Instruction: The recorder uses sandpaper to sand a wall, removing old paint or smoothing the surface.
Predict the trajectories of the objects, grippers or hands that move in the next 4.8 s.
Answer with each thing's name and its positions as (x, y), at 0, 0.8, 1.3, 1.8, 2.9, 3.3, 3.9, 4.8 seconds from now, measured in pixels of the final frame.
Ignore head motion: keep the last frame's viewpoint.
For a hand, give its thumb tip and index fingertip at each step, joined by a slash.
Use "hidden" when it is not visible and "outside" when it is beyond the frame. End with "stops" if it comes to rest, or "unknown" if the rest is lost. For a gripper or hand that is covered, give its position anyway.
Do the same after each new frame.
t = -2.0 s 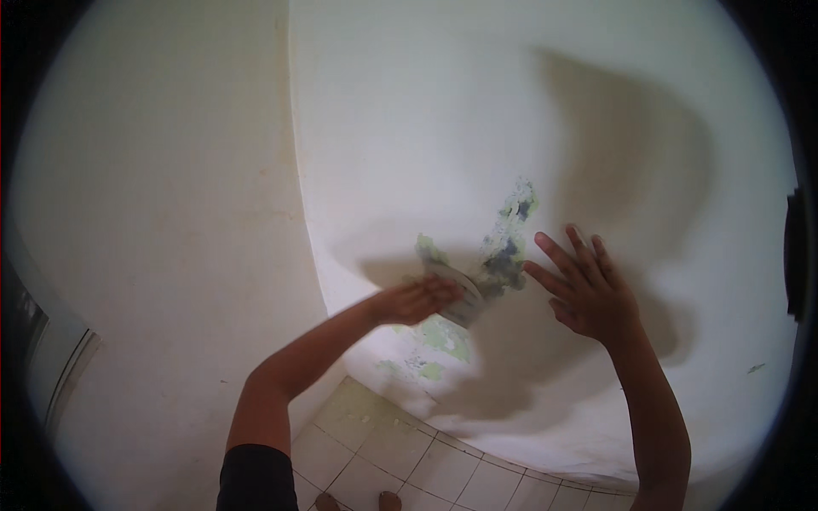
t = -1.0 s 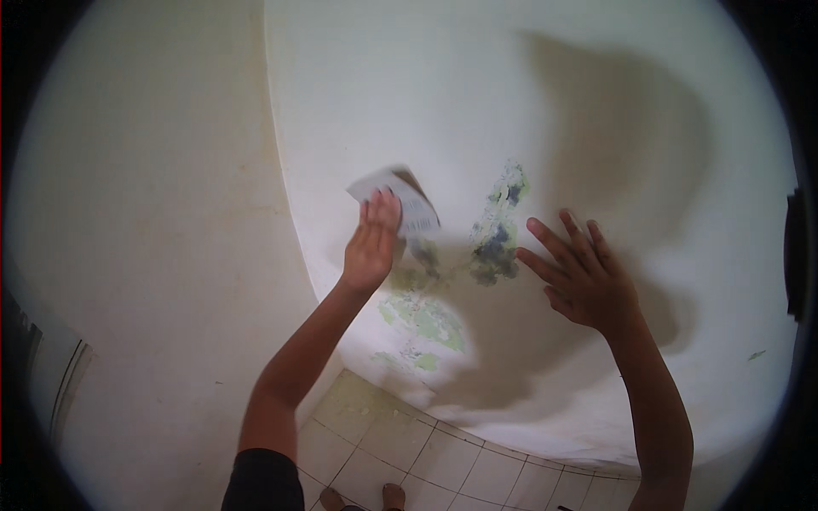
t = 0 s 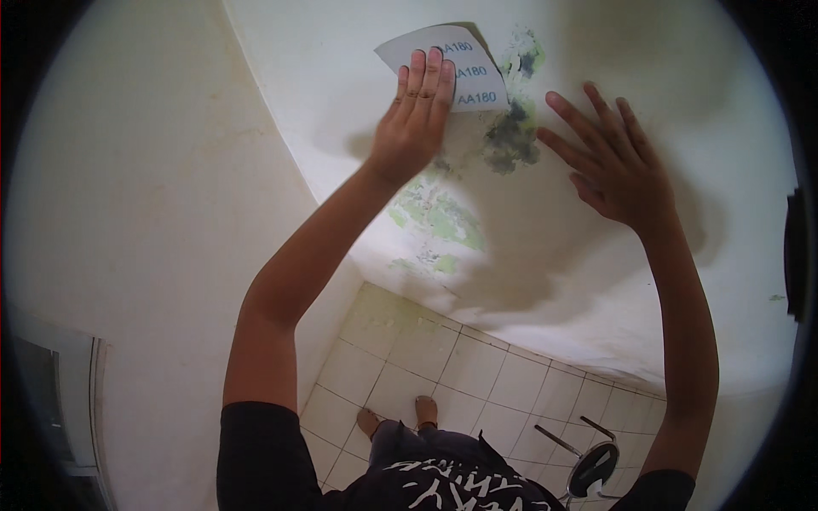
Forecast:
sandpaper sheet: (444, 69) (452, 150) (460, 196) (465, 172) (435, 140) (454, 155) (397, 130) (461, 155)
left hand: (433, 105)/(444, 68) (440, 165)/(449, 136) (449, 202)/(462, 179) (456, 183)/(462, 157) (449, 179)/(445, 140) (455, 192)/(448, 151) (433, 168)/(407, 129) (479, 190)/(450, 156)

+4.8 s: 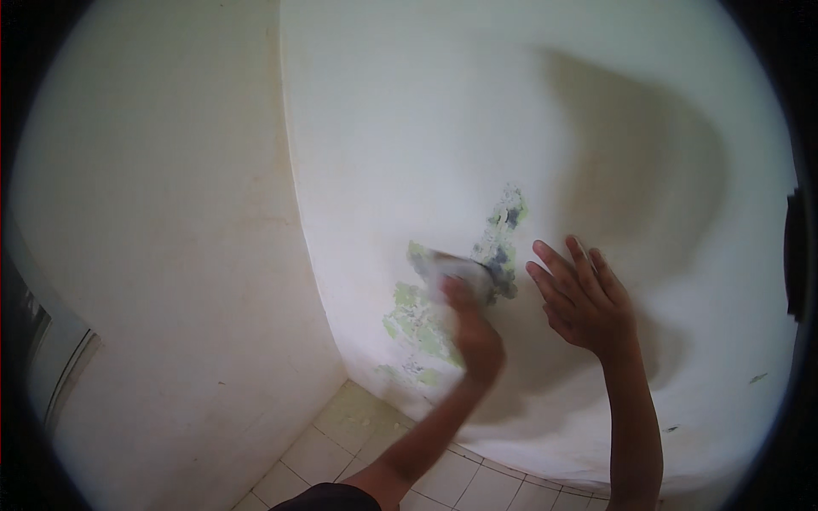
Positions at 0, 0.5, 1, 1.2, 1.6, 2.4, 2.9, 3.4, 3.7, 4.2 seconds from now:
sandpaper sheet: (459, 278) (441, 272) (487, 311) (394, 247) (438, 262) (424, 288) (464, 318) (511, 305) (512, 255) (491, 301)
left hand: (469, 310)/(449, 278) (458, 300)/(441, 271) (473, 323)/(479, 297) (414, 280)/(396, 244) (437, 297)/(432, 264) (416, 321)/(423, 305) (431, 334)/(447, 314) (419, 268)/(416, 241) (395, 175)/(399, 142) (379, 186)/(386, 154)
right hand: (559, 292)/(542, 260) (562, 293)/(545, 261) (562, 292)/(544, 260) (565, 295)/(548, 261) (579, 288)/(574, 265) (575, 283)/(578, 267) (514, 322)/(547, 273) (494, 317)/(520, 302) (496, 269)/(494, 240) (491, 307)/(486, 280)

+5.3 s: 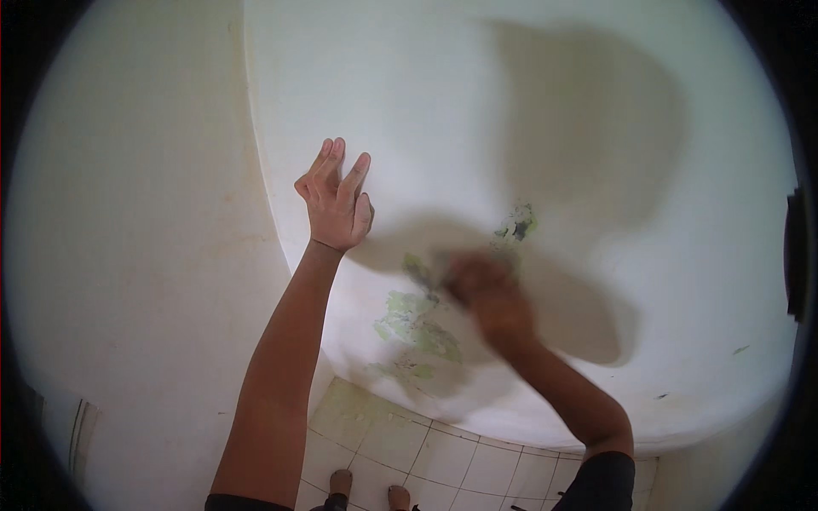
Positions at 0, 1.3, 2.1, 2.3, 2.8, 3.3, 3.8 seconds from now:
sandpaper sheet: (468, 277) (415, 294) (404, 295) (423, 252) (422, 270) (413, 283) (434, 313)
right hand: (471, 296)/(471, 268) (427, 304)/(417, 279) (419, 302)/(400, 279) (438, 270)/(412, 242) (437, 285)/(417, 262) (436, 296)/(403, 269) (451, 348)/(432, 306)

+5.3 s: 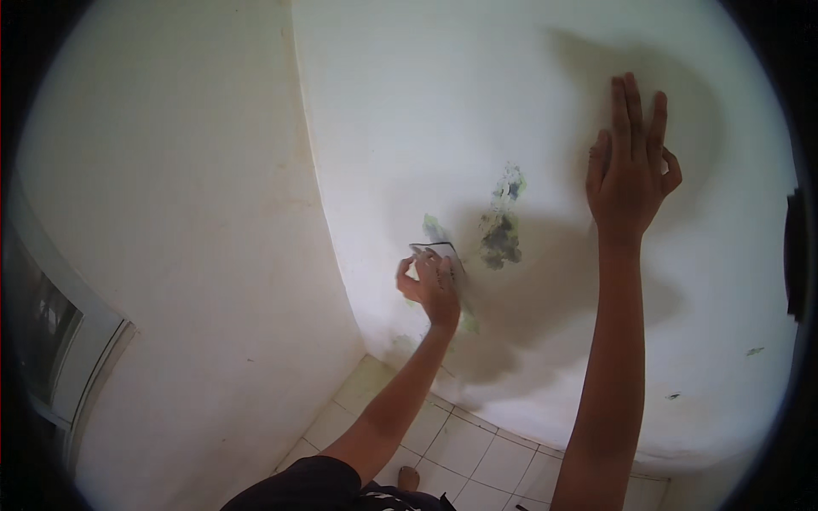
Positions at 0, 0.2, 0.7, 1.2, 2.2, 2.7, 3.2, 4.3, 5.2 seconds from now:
sandpaper sheet: (436, 262) (440, 264) (452, 269) (454, 271) (446, 275) (476, 250) (479, 254) (491, 198) (499, 257)
left hand: (449, 264)/(408, 258) (481, 278)/(437, 254) (460, 295)/(449, 262) (469, 290)/(439, 256) (448, 294)/(448, 261) (479, 274)/(481, 238) (484, 267)/(490, 232) (499, 225)/(503, 183) (505, 269)/(516, 232)
right hand: (616, 130)/(620, 83) (618, 134)/(619, 85) (558, 178)/(539, 116) (479, 237)/(474, 189) (527, 258)/(492, 222) (569, 188)/(542, 141) unknown

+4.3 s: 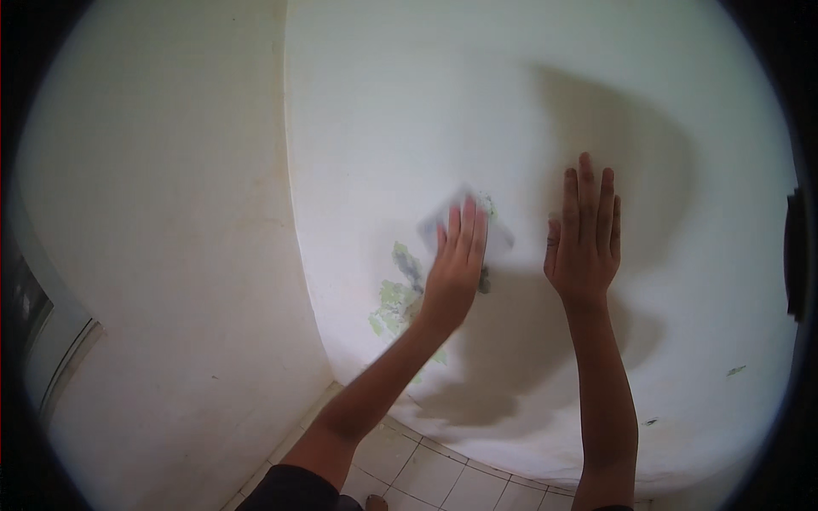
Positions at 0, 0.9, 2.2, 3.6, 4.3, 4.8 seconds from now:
sandpaper sheet: (464, 227) (471, 286) (416, 260) (431, 281) (416, 271) (399, 263)
left hand: (471, 255)/(477, 212) (476, 299)/(489, 261) (435, 301)/(418, 252) (444, 315)/(421, 266) (435, 304)/(409, 257) (421, 293)/(390, 249)

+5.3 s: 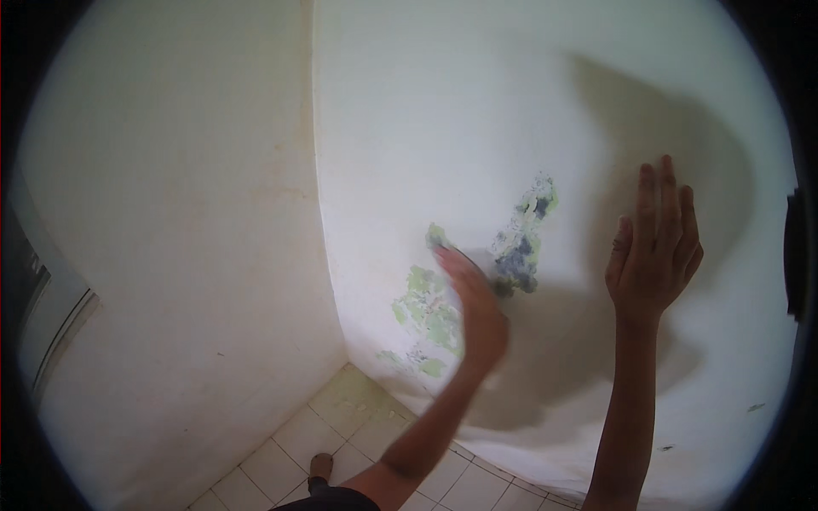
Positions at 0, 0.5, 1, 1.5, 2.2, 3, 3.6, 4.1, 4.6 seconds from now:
sandpaper sheet: (469, 275) (449, 260) (442, 236) (465, 270) (432, 288) (428, 288) (442, 249) (441, 263) (438, 275)
left hand: (489, 298)/(458, 252) (464, 292)/(434, 240) (467, 281)/(442, 223) (481, 312)/(467, 260) (438, 306)/(448, 282) (431, 304)/(435, 269) (445, 287)/(450, 246) (441, 297)/(452, 255) (437, 301)/(450, 260)

